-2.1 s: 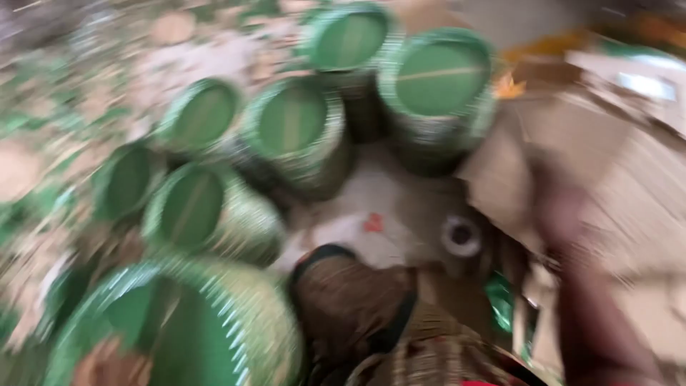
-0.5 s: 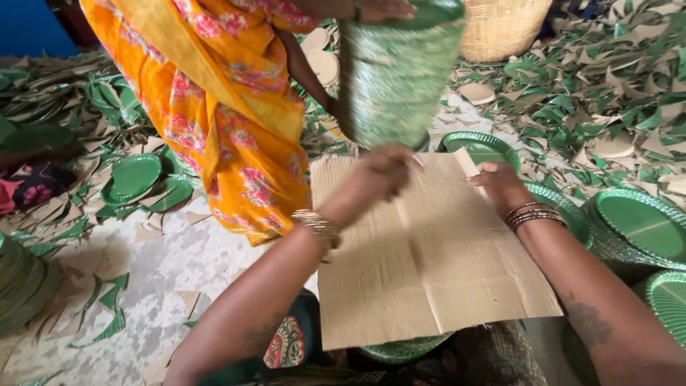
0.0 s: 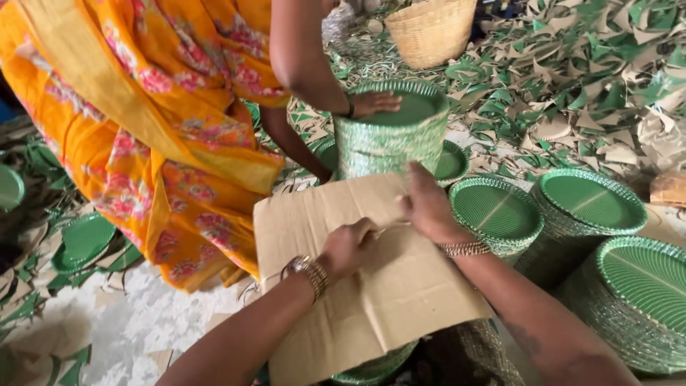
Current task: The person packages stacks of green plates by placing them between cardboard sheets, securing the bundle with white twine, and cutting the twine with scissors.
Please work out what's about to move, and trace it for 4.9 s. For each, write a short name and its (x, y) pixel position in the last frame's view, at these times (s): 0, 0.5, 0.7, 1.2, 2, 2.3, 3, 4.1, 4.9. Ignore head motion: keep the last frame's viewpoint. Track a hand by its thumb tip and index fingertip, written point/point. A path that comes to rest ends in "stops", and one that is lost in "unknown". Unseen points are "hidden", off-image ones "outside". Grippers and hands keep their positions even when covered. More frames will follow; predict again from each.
brown cardboard sheet: (364, 279) (353, 282) (356, 282) (361, 283) (351, 290) (376, 277) (386, 226) (328, 279) (321, 315)
white twine: (391, 225) (386, 222) (342, 205) (98, 142) hidden hidden hidden (456, 246) (427, 248)
left hand: (374, 240)/(376, 233) (359, 228)/(362, 227) (337, 215)/(340, 211) (120, 166)/(127, 167) (417, 226)/(418, 221) (430, 229)/(433, 231) (426, 251)/(430, 251) (433, 260)/(435, 260) (413, 261)/(415, 260)
right hand: (407, 198)/(420, 178) (358, 263)/(342, 213) (352, 277)/(345, 219) (353, 280)/(343, 224) (343, 282)/(335, 225) (380, 289)/(367, 274) outside (479, 316)/(464, 315) (415, 247)/(411, 243)

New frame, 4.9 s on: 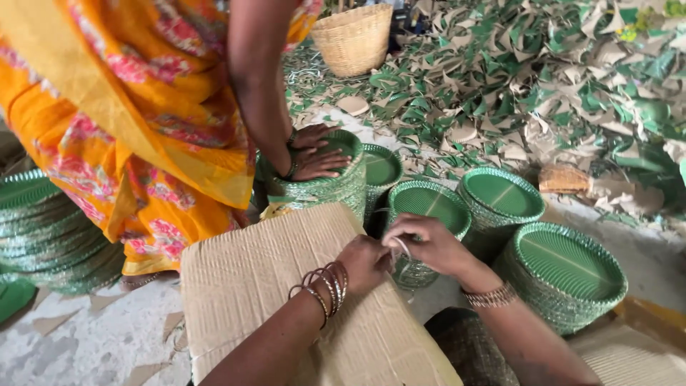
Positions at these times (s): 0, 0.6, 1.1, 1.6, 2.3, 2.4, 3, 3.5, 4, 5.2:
brown cardboard sheet: (305, 327) (306, 324) (312, 320) (313, 329) (307, 324) (310, 324) (308, 316) (319, 321) (321, 332) (310, 328)
white twine: (401, 248) (414, 249) (403, 253) (397, 260) (424, 251) (447, 279) (438, 286) (422, 261) (405, 252) (400, 240)
left hand: (388, 262)/(389, 260) (398, 268)/(393, 273) (396, 268)/(388, 274) (396, 273)/(386, 275) (396, 276)/(389, 279) (398, 278)/(391, 280) (397, 271)/(391, 274) (405, 271)/(396, 276) (397, 271)/(391, 269) (394, 248)/(398, 256)
right hand: (392, 248)/(388, 245) (458, 226)/(453, 227) (487, 256)/(468, 261) (414, 269)/(403, 267) (529, 354)/(512, 342) (542, 376)/(521, 362) (559, 368)/(535, 357) (510, 321)/(487, 321) (421, 261)/(412, 257) (408, 261)/(410, 268)

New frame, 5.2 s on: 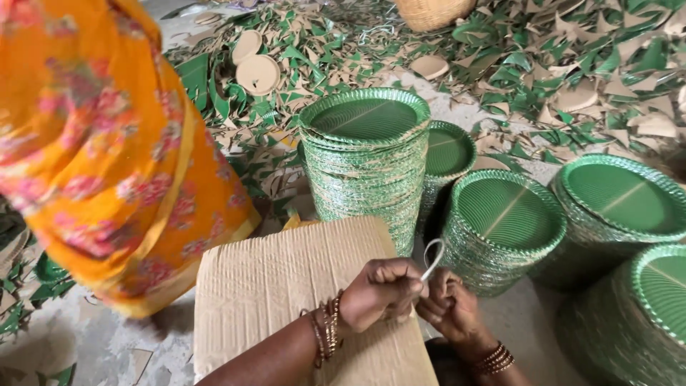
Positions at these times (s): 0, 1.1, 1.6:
white twine: (431, 261) (433, 264) (463, 289)
left hand: (418, 279)/(421, 290) (406, 291)/(411, 295) (424, 309)/(430, 306)
right hand: (442, 281)/(443, 292) (424, 272)/(424, 281) (445, 274)/(455, 267)

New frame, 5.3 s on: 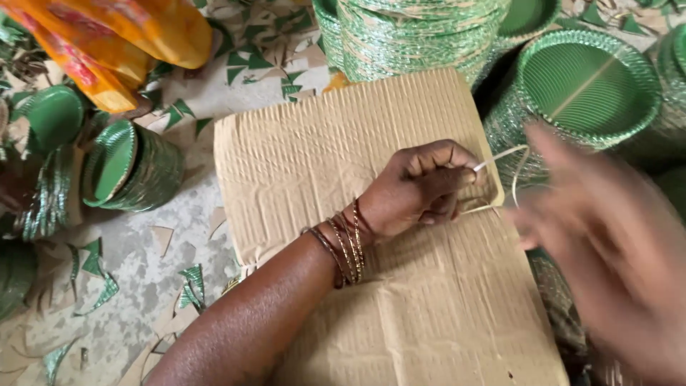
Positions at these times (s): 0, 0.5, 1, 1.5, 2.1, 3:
white twine: (493, 177) (446, 196) (437, 202) (433, 196) (405, 193) (425, 202)
left hand: (469, 175)/(480, 181) (460, 155)/(466, 161) (408, 263)/(437, 224) (392, 367)/(403, 350) (334, 264)/(344, 238) (394, 262)/(375, 269)
right hand: (557, 220)/(545, 148) (456, 137)/(458, 136) (431, 147)/(443, 140) (429, 152)/(442, 146) (440, 154)/(455, 144) (436, 121)/(474, 135)

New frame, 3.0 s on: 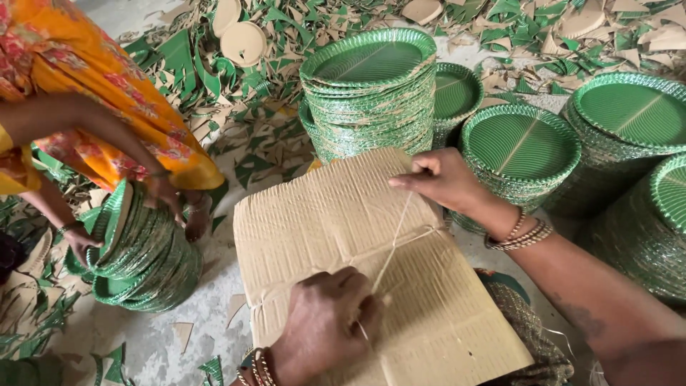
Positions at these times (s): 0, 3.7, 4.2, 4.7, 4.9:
brown cardboard sheet: (359, 268) (359, 268) (359, 268) (309, 248) (310, 250)
white twine: (394, 244) (350, 243) (356, 243) (324, 240) (316, 239)
stack of green plates: hidden hidden hidden (402, 317) (378, 324)
right hand: (393, 180)/(426, 185) (325, 119)/(349, 116) (312, 151)/(319, 152) (374, 163)/(381, 163) (386, 164)/(390, 166)

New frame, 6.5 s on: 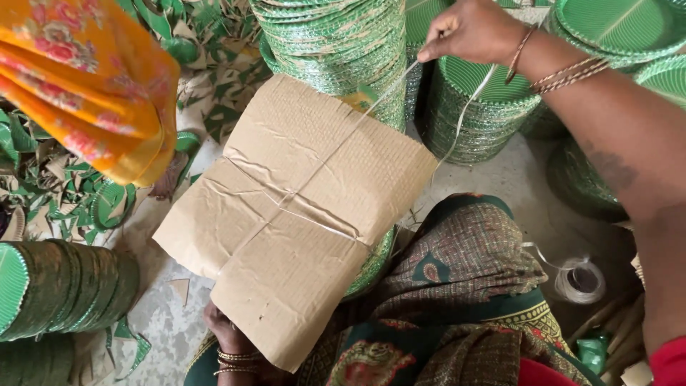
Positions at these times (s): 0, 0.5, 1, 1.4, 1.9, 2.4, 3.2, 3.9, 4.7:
brown cardboard sheet: (292, 209) (292, 209) (292, 209) (292, 209) (292, 209) (300, 223) (299, 216) (295, 214) (298, 224)
white twine: (289, 199) (280, 197) (286, 193) (287, 196) (283, 204) (295, 218) (292, 206) (299, 201) (300, 207)
left hand: (237, 291)/(241, 285) (226, 289)/(236, 279) (206, 291)/(204, 278) (154, 261)/(157, 265) (236, 209)/(224, 200) (285, 222)/(286, 206) (279, 205)/(279, 196) (284, 201)/(283, 190) (285, 210)/(286, 199)
right hand: (420, 60)/(425, 58) (413, 78)/(427, 71) (418, 104)/(430, 103) (416, 138)/(421, 141) (414, 143)/(415, 148) (412, 137)/(417, 139) (430, 224)/(434, 225) (484, 241)/(480, 238) (403, 140)/(393, 131)

